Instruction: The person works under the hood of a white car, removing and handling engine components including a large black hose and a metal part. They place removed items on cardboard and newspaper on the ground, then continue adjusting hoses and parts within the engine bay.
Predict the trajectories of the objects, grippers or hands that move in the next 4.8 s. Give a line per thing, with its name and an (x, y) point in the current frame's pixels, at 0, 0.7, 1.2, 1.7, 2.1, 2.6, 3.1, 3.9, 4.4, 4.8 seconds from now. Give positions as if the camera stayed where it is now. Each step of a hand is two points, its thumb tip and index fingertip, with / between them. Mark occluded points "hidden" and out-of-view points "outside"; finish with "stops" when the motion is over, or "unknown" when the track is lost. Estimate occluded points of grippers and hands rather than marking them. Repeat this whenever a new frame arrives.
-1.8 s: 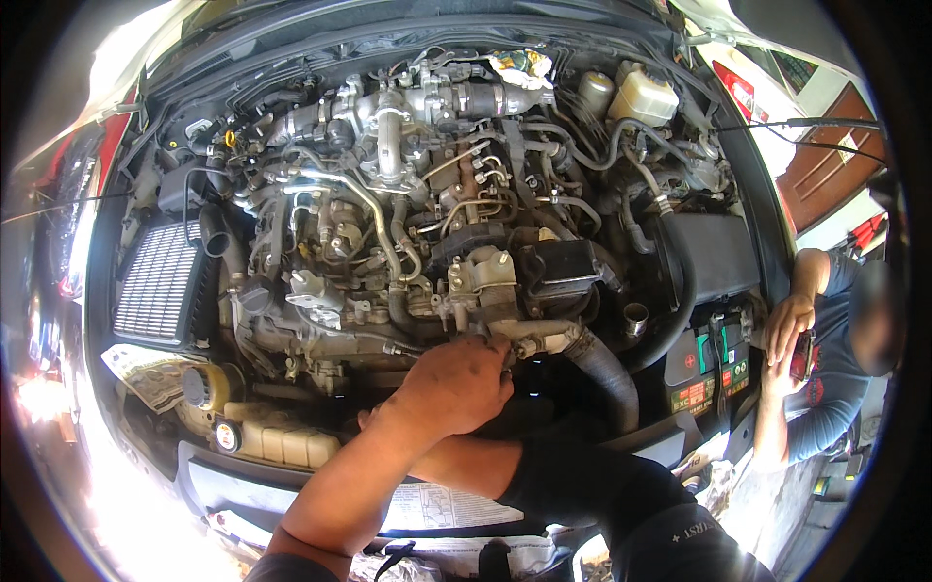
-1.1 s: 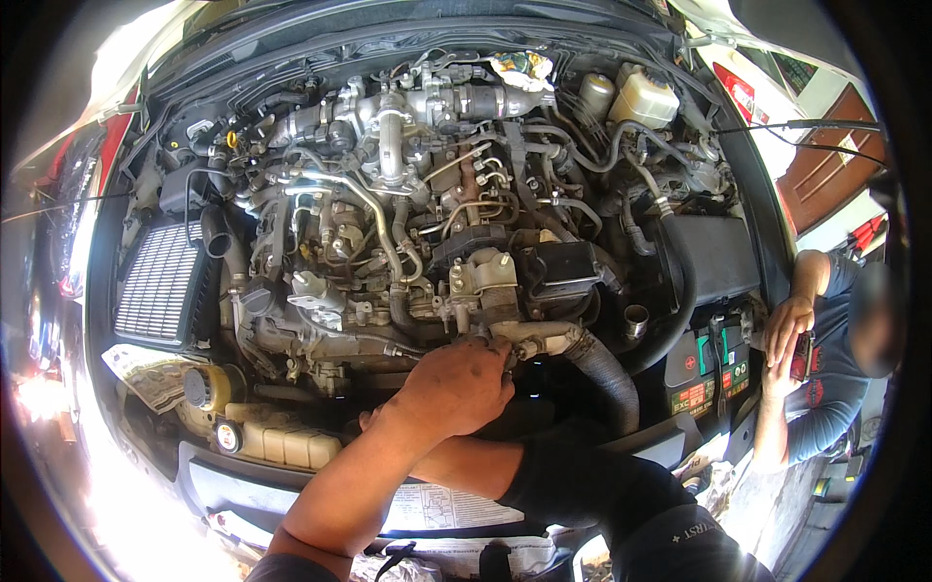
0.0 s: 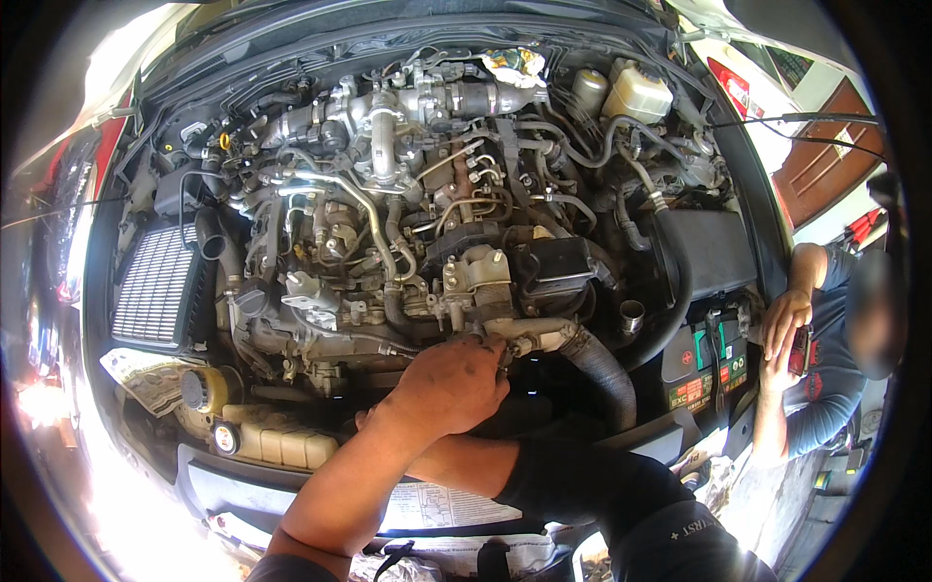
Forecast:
left hand: (501, 380)/(493, 349) (502, 381)/(493, 349) (502, 381)/(491, 352) (496, 369)/(485, 330) (487, 360)/(473, 328) (491, 365)/(478, 333) (495, 372)/(484, 338) (447, 307)/(436, 293) (443, 296)/(425, 281) (455, 306)/(434, 284)
right hand: (362, 451)/(366, 432) (365, 446)/(369, 428) (364, 448)/(366, 429) (367, 448)/(369, 429) (370, 450)/(372, 431) (365, 446)/(366, 426) (367, 455)/(368, 435) (376, 439)/(374, 409) (471, 125)/(489, 102) (469, 123)/(488, 98)

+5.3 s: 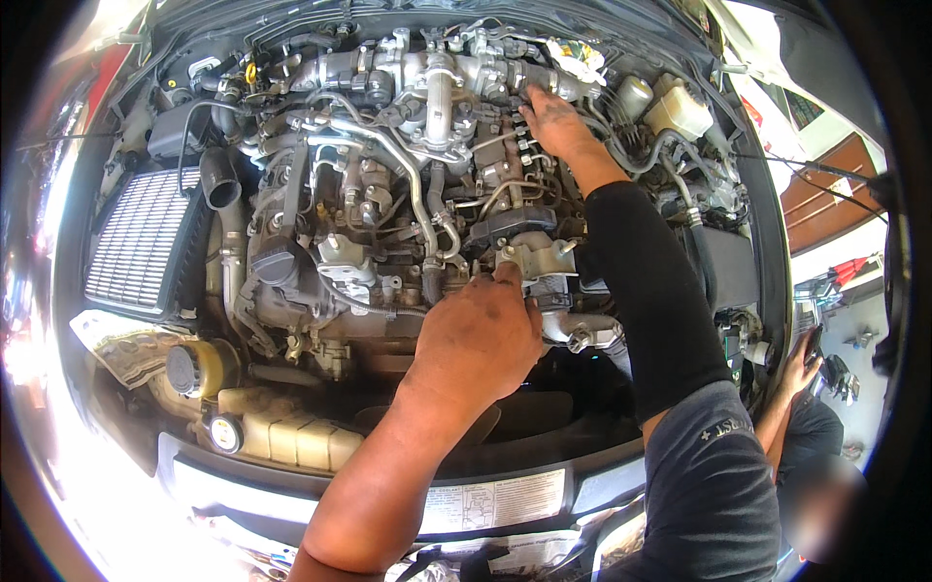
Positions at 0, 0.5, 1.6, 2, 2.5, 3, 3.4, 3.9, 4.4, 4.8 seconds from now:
left hand: (529, 310)/(508, 276) (531, 313)/(513, 285) (527, 321)/(508, 297) (534, 312)/(525, 297) (538, 315)/(526, 298) (534, 324)/(522, 290) (540, 325)/(524, 297) (532, 328)/(519, 303) (532, 251)/(518, 233) (476, 100)/(455, 90)
right hand: (522, 106)/(529, 86) (522, 108)/(530, 85) (520, 108)/(523, 87) (526, 107)/(534, 86) (530, 97)/(557, 80) (498, 108)/(517, 104) (509, 108)/(496, 109) (499, 106)/(494, 106) (492, 109)/(484, 105) (480, 125)/(488, 117)

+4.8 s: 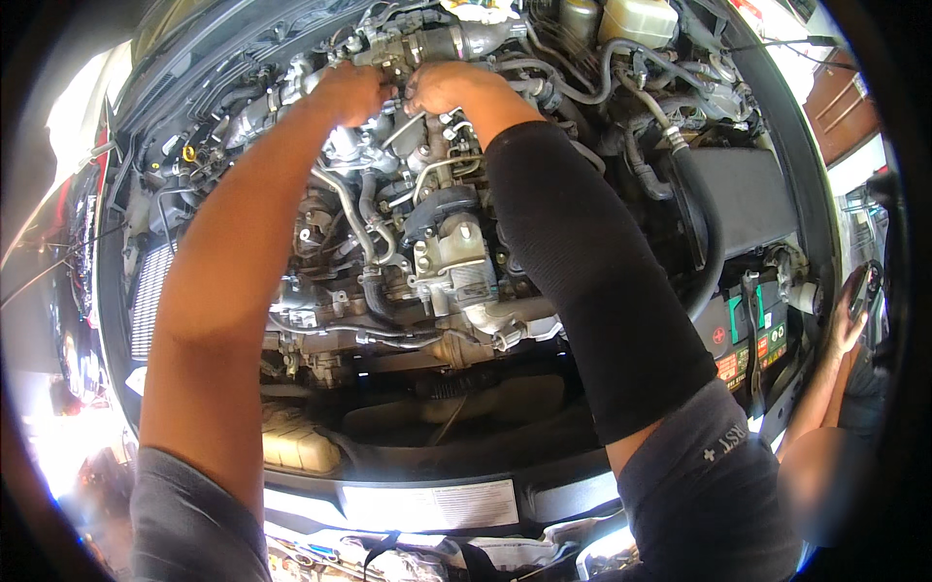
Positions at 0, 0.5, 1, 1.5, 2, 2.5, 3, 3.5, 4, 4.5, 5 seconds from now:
left hand: (391, 89)/(374, 86) (391, 94)/(380, 88) (404, 94)/(383, 89) (406, 89)/(380, 90) (388, 111)/(389, 87) (394, 119)/(392, 88) (405, 113)/(394, 84) (406, 117)/(391, 87) (286, 85)/(280, 79) (255, 135)/(257, 127) (265, 126)/(250, 122)
right hand: (409, 111)/(421, 98) (393, 120)/(411, 76) (395, 116)/(401, 66) (390, 117)/(403, 66) (396, 119)/(413, 64) (404, 112)/(421, 66) (420, 70)/(433, 50) (428, 109)/(434, 74) (393, 90)/(420, 70) (385, 99)/(415, 70) (385, 96)/(418, 70)

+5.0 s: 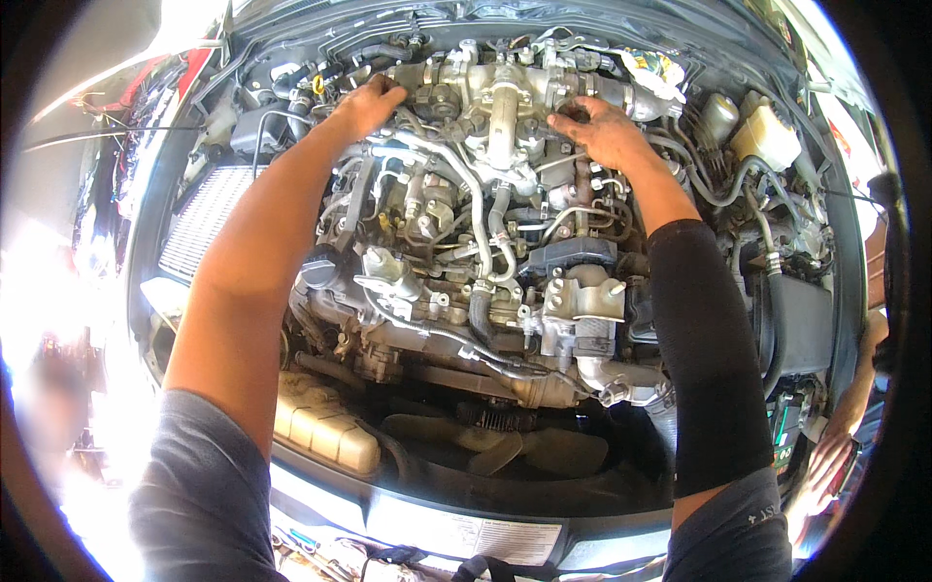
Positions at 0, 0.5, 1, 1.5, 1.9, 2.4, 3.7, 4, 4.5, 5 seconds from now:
left hand: (406, 94)/(385, 83) (413, 93)/(385, 81) (415, 91)/(384, 83) (397, 87)/(383, 81) (394, 93)/(385, 86) (396, 96)/(393, 86) (391, 96)/(394, 80) (386, 92)/(389, 78) (391, 94)/(386, 79) (450, 130)/(440, 127)
right hand: (546, 121)/(574, 107) (545, 121)/(574, 105) (544, 121)/(570, 110) (544, 119)/(574, 103) (546, 120)/(574, 106) (458, 94)/(469, 56) (414, 95)/(418, 80) (409, 94)/(415, 79) (432, 106)/(442, 78) (465, 142)/(467, 111)

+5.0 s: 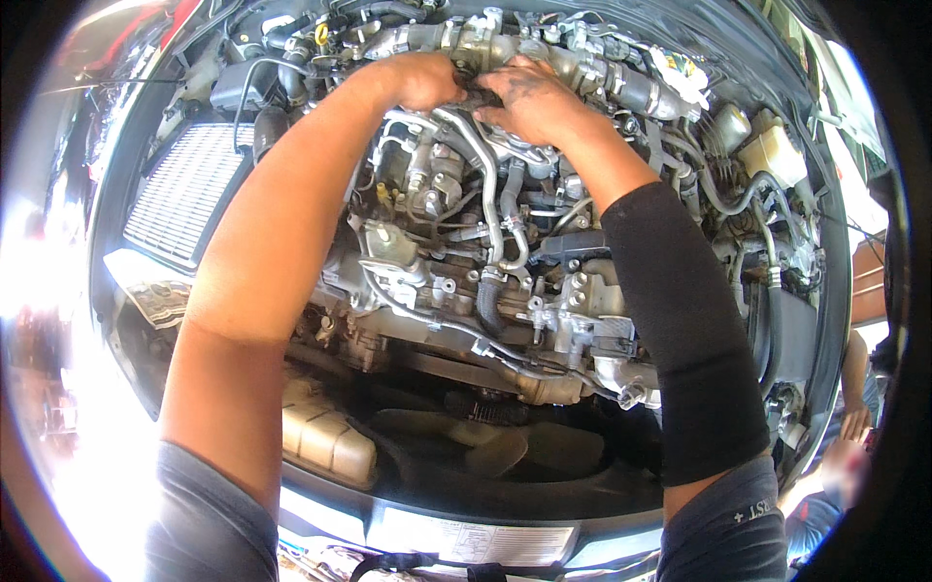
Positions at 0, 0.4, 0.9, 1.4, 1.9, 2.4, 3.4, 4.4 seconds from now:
left hand: (462, 100)/(448, 95) (464, 99)/(438, 97) (459, 97)/(433, 93) (450, 118)/(452, 86) (459, 112)/(461, 84) (463, 100)/(452, 89) stops
right hand: (478, 114)/(482, 81) (476, 114)/(480, 81) (473, 114)/(475, 80) (476, 118)/(473, 83) (477, 118)/(476, 83) (486, 89)/(499, 70) (474, 115)/(474, 69) (483, 114)/(497, 86)

